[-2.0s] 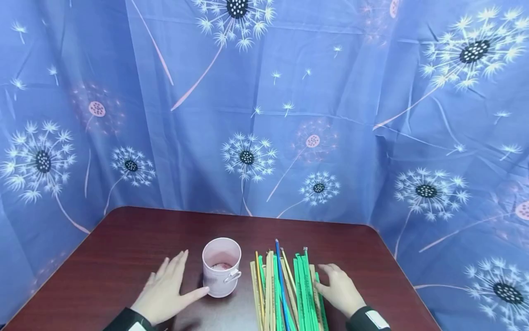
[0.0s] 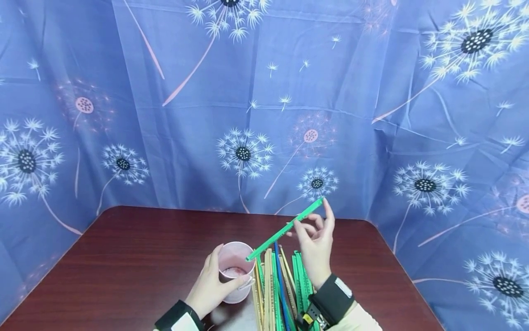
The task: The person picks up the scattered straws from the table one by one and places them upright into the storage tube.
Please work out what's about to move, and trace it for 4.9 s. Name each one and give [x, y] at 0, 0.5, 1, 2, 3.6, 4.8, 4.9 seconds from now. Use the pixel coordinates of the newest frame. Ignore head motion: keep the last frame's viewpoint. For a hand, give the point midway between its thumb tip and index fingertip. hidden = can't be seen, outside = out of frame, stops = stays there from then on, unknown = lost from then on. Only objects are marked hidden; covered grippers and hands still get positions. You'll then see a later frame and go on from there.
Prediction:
green wrapped straw: [285, 229] [257, 250] stops
tan paper-wrapped straw: hidden hidden hidden [319, 296] [234, 239] [217, 257] [216, 257]
left hand: [237, 261] [239, 259] [237, 256] [234, 254] [230, 232] [224, 242] [224, 243]
right hand: [313, 211] [277, 231] [286, 240] [319, 286] [289, 264] [308, 286] [308, 285]

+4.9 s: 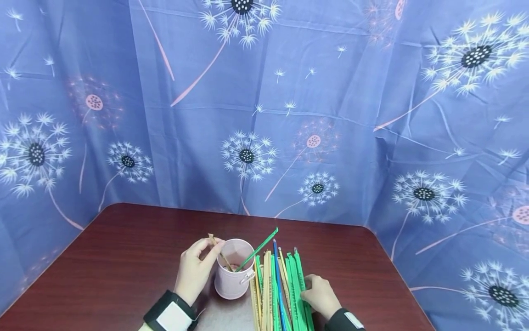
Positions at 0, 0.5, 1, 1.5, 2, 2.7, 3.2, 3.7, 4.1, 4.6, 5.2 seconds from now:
green wrapped straw: [302, 286] [299, 278] [293, 268] [283, 262] [265, 267] [244, 262] [211, 253] [199, 253] [213, 255] [218, 259] [216, 257]
left hand: [226, 242] [227, 249] [222, 251] [238, 263] [255, 258] [244, 251] [200, 241] [190, 242] [212, 241] [223, 253] [222, 255]
right hand: [307, 288] [302, 274] [294, 263] [284, 266] [271, 275] [265, 280] [274, 278] [294, 293] [299, 290] [304, 287] [303, 292]

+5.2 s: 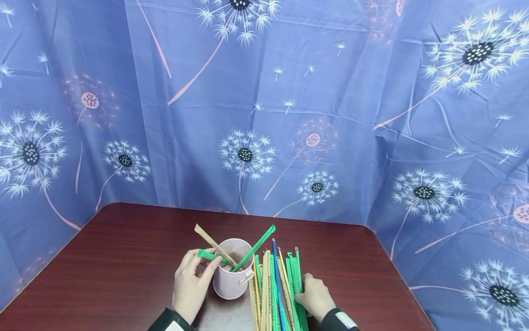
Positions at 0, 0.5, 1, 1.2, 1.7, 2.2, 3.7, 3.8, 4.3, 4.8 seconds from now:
light green straw in clear wrapper: [301, 283] [300, 282] [303, 279] [300, 275] [283, 261] [259, 265] [210, 248] [204, 247] [196, 246] [191, 246]
left hand: [221, 255] [217, 255] [225, 267] [232, 268] [247, 270] [252, 269] [203, 241] [197, 241] [186, 239] [181, 239]
right hand: [303, 292] [305, 298] [305, 288] [301, 280] [286, 271] [270, 279] [285, 282] [286, 283] [295, 290] [300, 293]

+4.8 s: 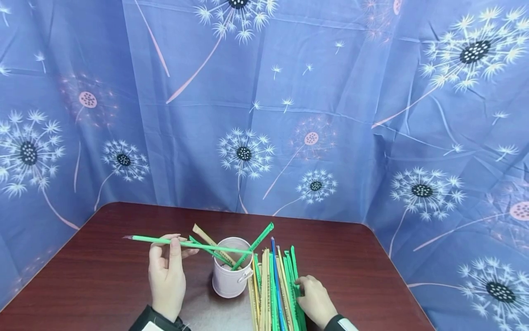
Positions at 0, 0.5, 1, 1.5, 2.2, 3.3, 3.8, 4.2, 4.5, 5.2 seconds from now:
light green straw in clear wrapper: [189, 245] [185, 245] [182, 247] [185, 247] [199, 249] stops
green wrapped straw: hidden [296, 285] [296, 284] [296, 284] [295, 284] hidden [296, 277] [291, 268] [284, 265] [256, 272]
left hand: [179, 238] [175, 240] [172, 243] [177, 242] [198, 244] [206, 252] [214, 255] [220, 258] [225, 258] [248, 265]

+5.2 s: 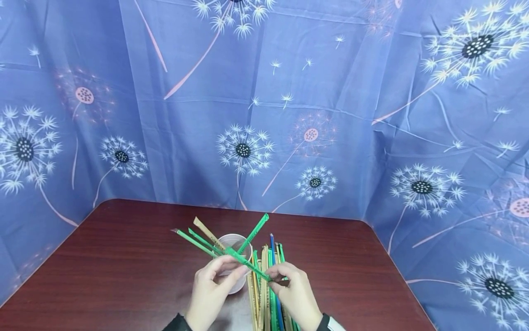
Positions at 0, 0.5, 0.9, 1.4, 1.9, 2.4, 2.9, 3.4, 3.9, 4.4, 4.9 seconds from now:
green wrapped straw: [255, 269] [247, 272] [236, 265] [204, 251] [209, 256] [214, 259] [213, 258] [212, 253] stops
green wrapped straw: hidden hidden hidden hidden [288, 280] [289, 280] [288, 281] [290, 278] [287, 265] [267, 259] [249, 265]
left hand: [248, 262] [242, 262] [226, 252] [197, 241] [210, 244] [220, 252] [221, 254] [215, 256] [233, 263] [242, 261] [248, 263]
right hand: [270, 279] [265, 281] [272, 281] [283, 286] [289, 291] [293, 291] [294, 294] [295, 294] [287, 279] [274, 280] [264, 287]

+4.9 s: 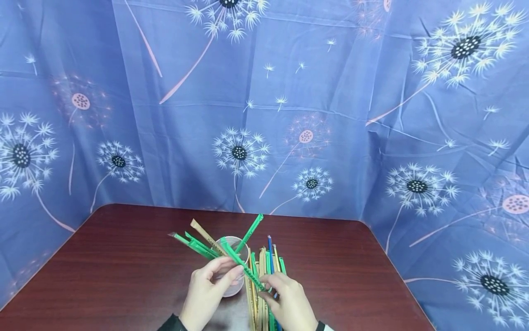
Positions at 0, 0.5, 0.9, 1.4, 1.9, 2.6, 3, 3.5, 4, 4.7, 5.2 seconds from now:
green wrapped straw: [245, 267] [240, 268] [231, 262] [211, 249] [199, 245] [212, 255] [215, 257] [210, 254] stops
green wrapped straw: hidden hidden hidden hidden [287, 290] [287, 291] [287, 292] [285, 292] [288, 284] [259, 272] [247, 283]
left hand: [244, 265] [239, 263] [225, 256] [201, 245] [188, 243] [215, 255] [220, 258] [214, 256] [216, 268] [245, 269] [247, 273]
right hand: [261, 288] [259, 290] [260, 290] [272, 287] [285, 291] [291, 296] [289, 295] [288, 300] [291, 287] [261, 277] [250, 288]

